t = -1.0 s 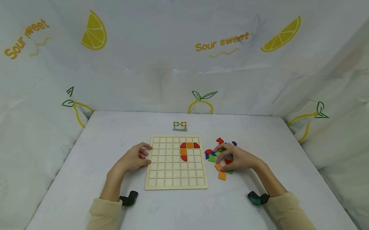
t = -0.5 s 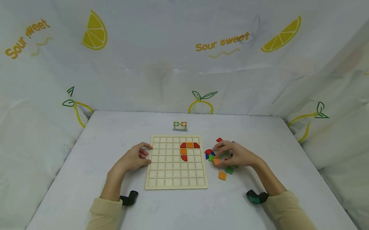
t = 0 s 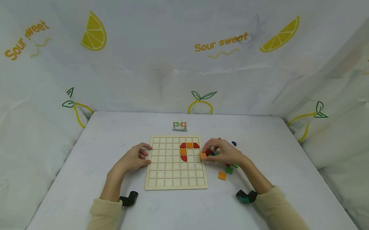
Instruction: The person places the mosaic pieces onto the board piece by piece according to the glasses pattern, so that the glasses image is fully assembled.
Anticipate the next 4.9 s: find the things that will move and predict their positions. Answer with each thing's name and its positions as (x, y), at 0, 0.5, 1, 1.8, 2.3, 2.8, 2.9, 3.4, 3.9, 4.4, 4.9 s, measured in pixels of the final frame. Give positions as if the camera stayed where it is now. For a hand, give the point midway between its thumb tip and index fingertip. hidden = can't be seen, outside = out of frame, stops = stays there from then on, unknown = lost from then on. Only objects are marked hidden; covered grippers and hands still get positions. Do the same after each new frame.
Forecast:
light orange square tile: (203, 156) (193, 158) stops
right hand: (208, 158) (197, 159) (194, 160) (195, 160) (196, 158) (206, 151) (209, 149) (221, 142) (223, 140) stops

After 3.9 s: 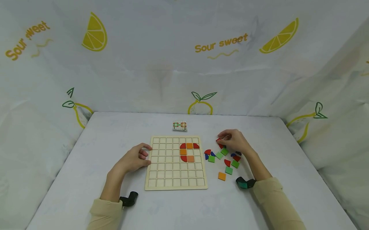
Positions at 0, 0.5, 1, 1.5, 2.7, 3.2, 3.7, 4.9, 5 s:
red quarter-circle tile: (219, 141) (219, 140) (220, 140) (219, 141) (215, 142) (202, 155) (198, 161) (197, 158) (197, 158)
right hand: (223, 140) (223, 140) (223, 140) (222, 142) (218, 145) (205, 158) (201, 161) (202, 155) (202, 153)

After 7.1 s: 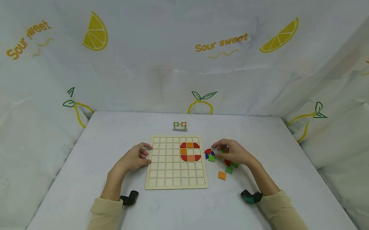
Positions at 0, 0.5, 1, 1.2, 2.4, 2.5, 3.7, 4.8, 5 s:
orange square tile: (222, 175) (222, 175) (222, 175) (222, 175) (220, 175) (219, 175) (199, 151) stops
right hand: (219, 153) (220, 155) (223, 163) (223, 169) (225, 177) (225, 176) (204, 153) (210, 154) (210, 156)

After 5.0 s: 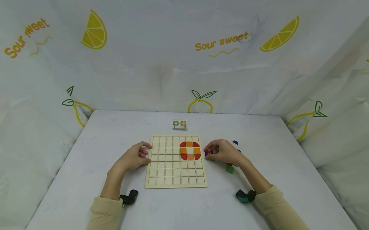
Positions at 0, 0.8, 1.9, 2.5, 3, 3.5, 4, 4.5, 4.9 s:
blue semicircle tile: (206, 155) (206, 155) (199, 163) (197, 164) stops
right hand: (210, 155) (210, 156) (203, 164) (203, 166) (205, 163) (216, 155) stops

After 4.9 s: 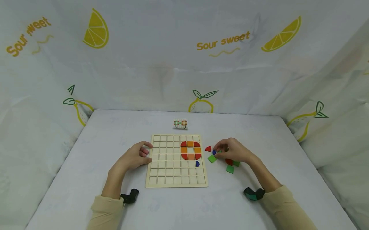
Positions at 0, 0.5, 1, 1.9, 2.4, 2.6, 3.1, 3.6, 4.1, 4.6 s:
blue semicircle tile: (214, 152) (209, 156) (202, 169) (198, 171) stops
right hand: (219, 155) (214, 158) (207, 170) (204, 171) (207, 170) (212, 165) (226, 150) (231, 144) (231, 145) (228, 144)

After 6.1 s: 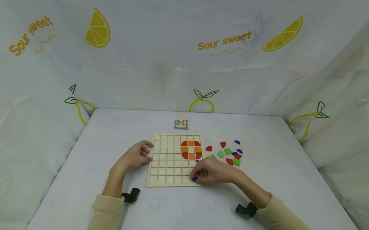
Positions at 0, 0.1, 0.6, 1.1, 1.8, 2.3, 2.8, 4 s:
light green square tile: (221, 154) (221, 154) (221, 154) (221, 154) (221, 154) (221, 154) (221, 153) (183, 149)
right hand: (198, 181) (198, 182) (198, 182) (206, 169) (222, 156) (225, 154) (225, 154) (186, 150)

